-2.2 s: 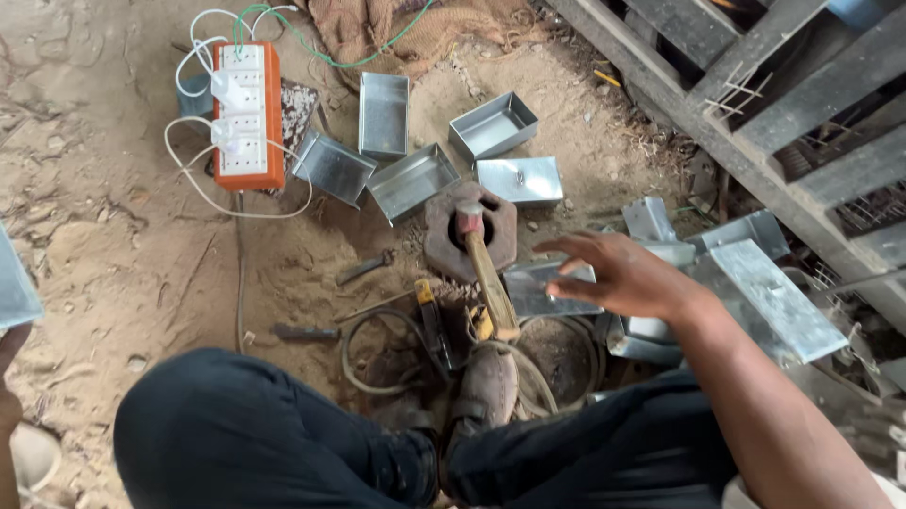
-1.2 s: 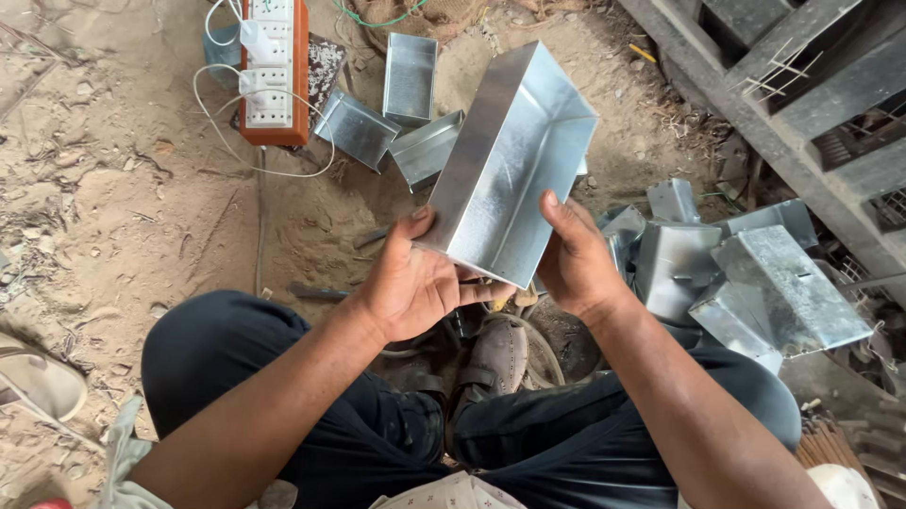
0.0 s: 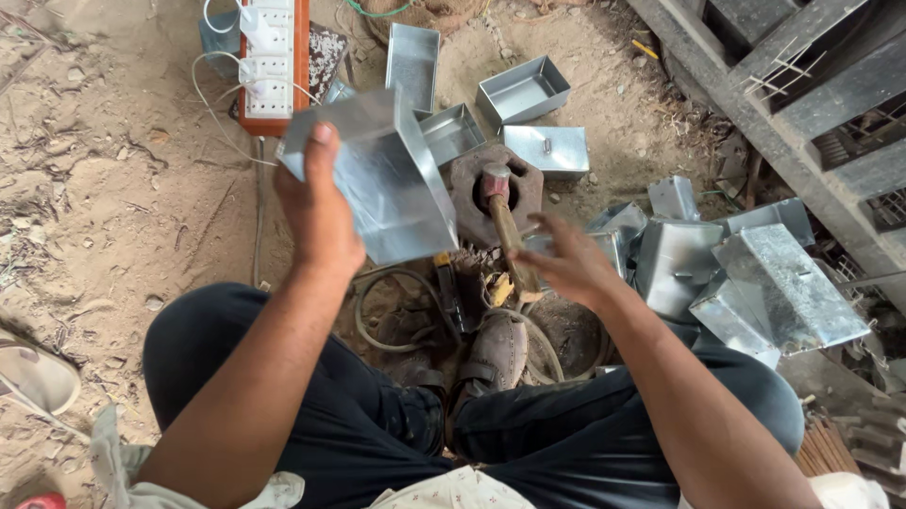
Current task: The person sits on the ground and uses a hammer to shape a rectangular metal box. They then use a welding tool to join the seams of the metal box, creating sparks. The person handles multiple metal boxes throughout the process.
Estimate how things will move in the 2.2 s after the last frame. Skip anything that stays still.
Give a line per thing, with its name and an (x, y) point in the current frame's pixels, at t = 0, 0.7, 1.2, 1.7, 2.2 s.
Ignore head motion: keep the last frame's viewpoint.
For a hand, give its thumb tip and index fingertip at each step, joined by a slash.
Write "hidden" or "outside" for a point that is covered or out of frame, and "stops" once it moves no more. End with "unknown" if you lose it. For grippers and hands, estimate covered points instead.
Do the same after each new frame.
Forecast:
large open sheet-metal box: (371, 173) (241, 124) (242, 113) (269, 108) (277, 112)
wooden-handled hammer: (508, 233) (480, 211) (364, 219) (218, 229) hidden
yellow and black welding electrode holder with rod: (447, 283) (447, 283) (447, 283) (447, 283) (432, 273)
left hand: (322, 133)/(322, 125) (181, 102)/(161, 83) (204, 93)/(176, 69) (228, 84)/(211, 66) (235, 72)/(219, 54)
right hand: (507, 248)/(528, 209) (485, 272)/(502, 228) (338, 281)/(329, 267) (395, 270)/(392, 261) (425, 293)/(444, 289)

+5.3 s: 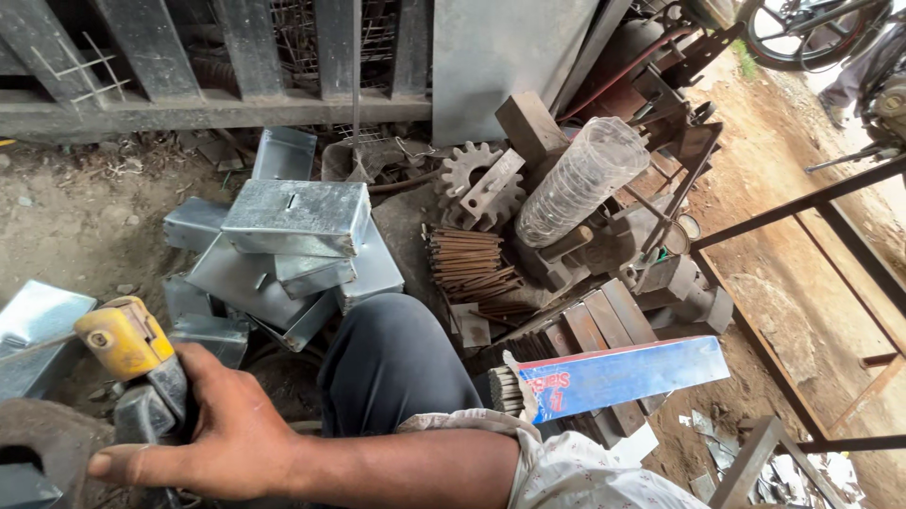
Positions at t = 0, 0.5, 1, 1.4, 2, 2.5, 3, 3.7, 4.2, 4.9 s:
large open sheet-metal box: hidden hidden (17, 493) (12, 477) outside outside outside outside outside outside
yellow and black welding electrode holder with rod: (146, 379) (182, 361) (142, 390) (193, 389) (280, 454) (274, 460) (266, 465) (265, 473) stops
right hand: (90, 470)/(154, 374) (134, 443)/(185, 344) (99, 480)/(156, 376) (172, 478)/(173, 387) outside/(265, 438) outside/(260, 449) outside/(257, 458) outside/(253, 461) stops

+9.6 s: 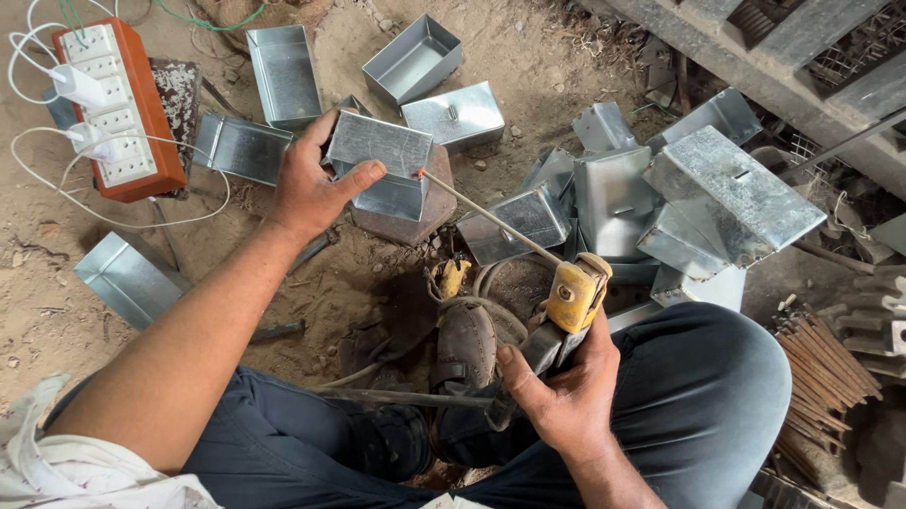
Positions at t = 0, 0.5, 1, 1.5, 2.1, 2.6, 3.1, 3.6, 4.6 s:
yellow and black welding electrode holder with rod: (562, 328) (564, 329) (577, 330) (570, 325) (571, 328) (567, 326) (580, 331) (587, 328) (559, 339)
left hand: (383, 166)/(363, 121) (379, 163)/(357, 111) (380, 166)/(364, 127) (380, 167)/(362, 128) (373, 172)/(356, 114) (371, 171)/(351, 110) (357, 168)/(344, 104) (370, 187)/(349, 128) (343, 172)/(325, 182)
right hand: (502, 351)/(543, 307) (505, 352)/(542, 308) (520, 345)/(564, 304) (510, 348)/(552, 303) (510, 350)/(551, 307) (509, 352)/(547, 308) (523, 348)/(567, 309) (524, 344)/(567, 305) (501, 361)/(543, 316)

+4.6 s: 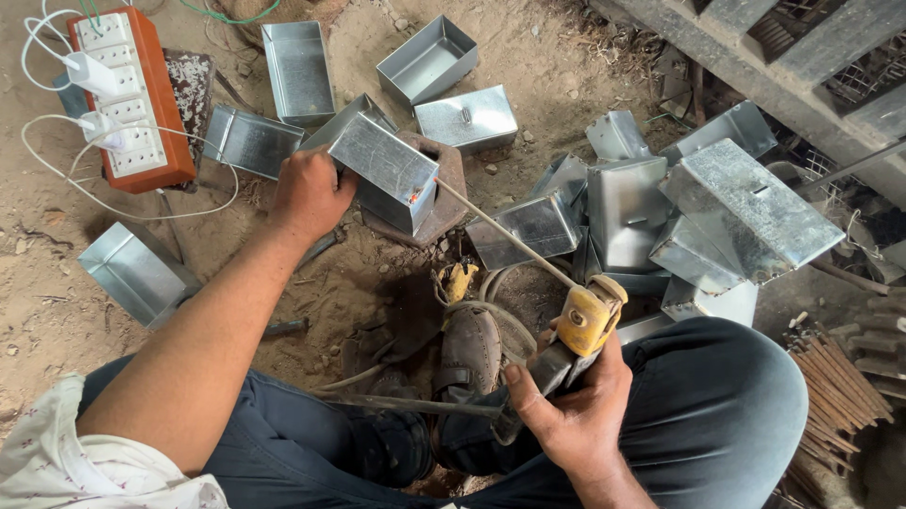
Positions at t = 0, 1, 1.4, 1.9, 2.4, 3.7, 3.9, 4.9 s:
yellow and black welding electrode holder with rod: (572, 351) (562, 348) (578, 352) (561, 345) (565, 346) (561, 345) (563, 343) (585, 334)
right hand: (512, 370)/(556, 327) (508, 369)/(548, 324) (513, 365)/(557, 323) (505, 365)/(548, 319) (506, 364)/(549, 318) (504, 363)/(547, 322) (505, 362)/(546, 323) (521, 350)/(565, 309)

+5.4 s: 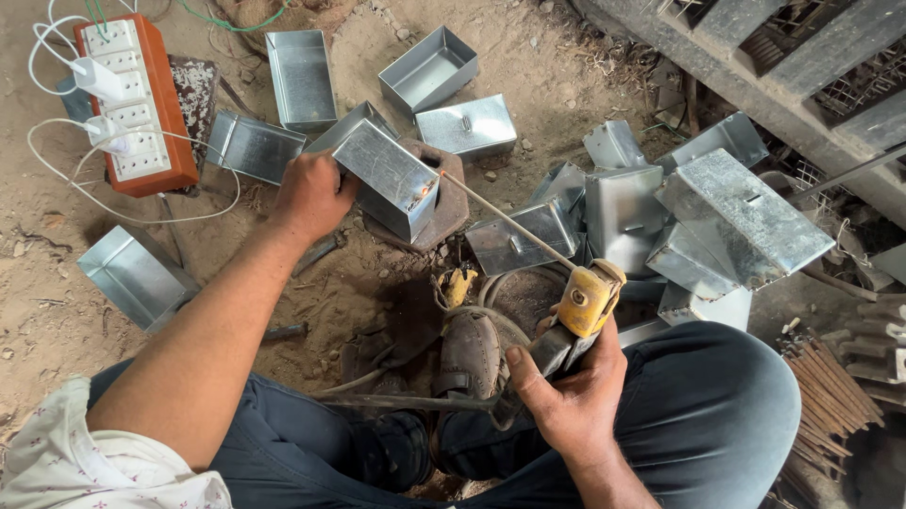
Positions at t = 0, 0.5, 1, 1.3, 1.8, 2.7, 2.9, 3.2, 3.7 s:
large open sheet-metal box: (385, 178) (385, 179) (389, 178) (386, 180) (384, 181) (386, 179) (398, 175) (419, 203) (387, 186)
yellow and black welding electrode holder with rod: (572, 332) (571, 333) (574, 336) (566, 333) (604, 335) (595, 334) (598, 330) (584, 331) (577, 333)
left hand: (360, 173)/(345, 182) (360, 173)/(344, 183) (363, 175)/(342, 185) (359, 175)/(342, 178) (363, 171)/(352, 173) (364, 179)/(346, 167) (357, 167)/(359, 147) (398, 177)/(414, 150) (380, 186)/(407, 146)
right hand: (513, 353)/(557, 310) (512, 353)/(555, 310) (513, 352)/(556, 310) (510, 354)/(555, 307) (534, 342)/(584, 311) (531, 347)/(576, 314) (531, 345)/(577, 313) (522, 344)/(567, 310) (516, 348)/(557, 315)

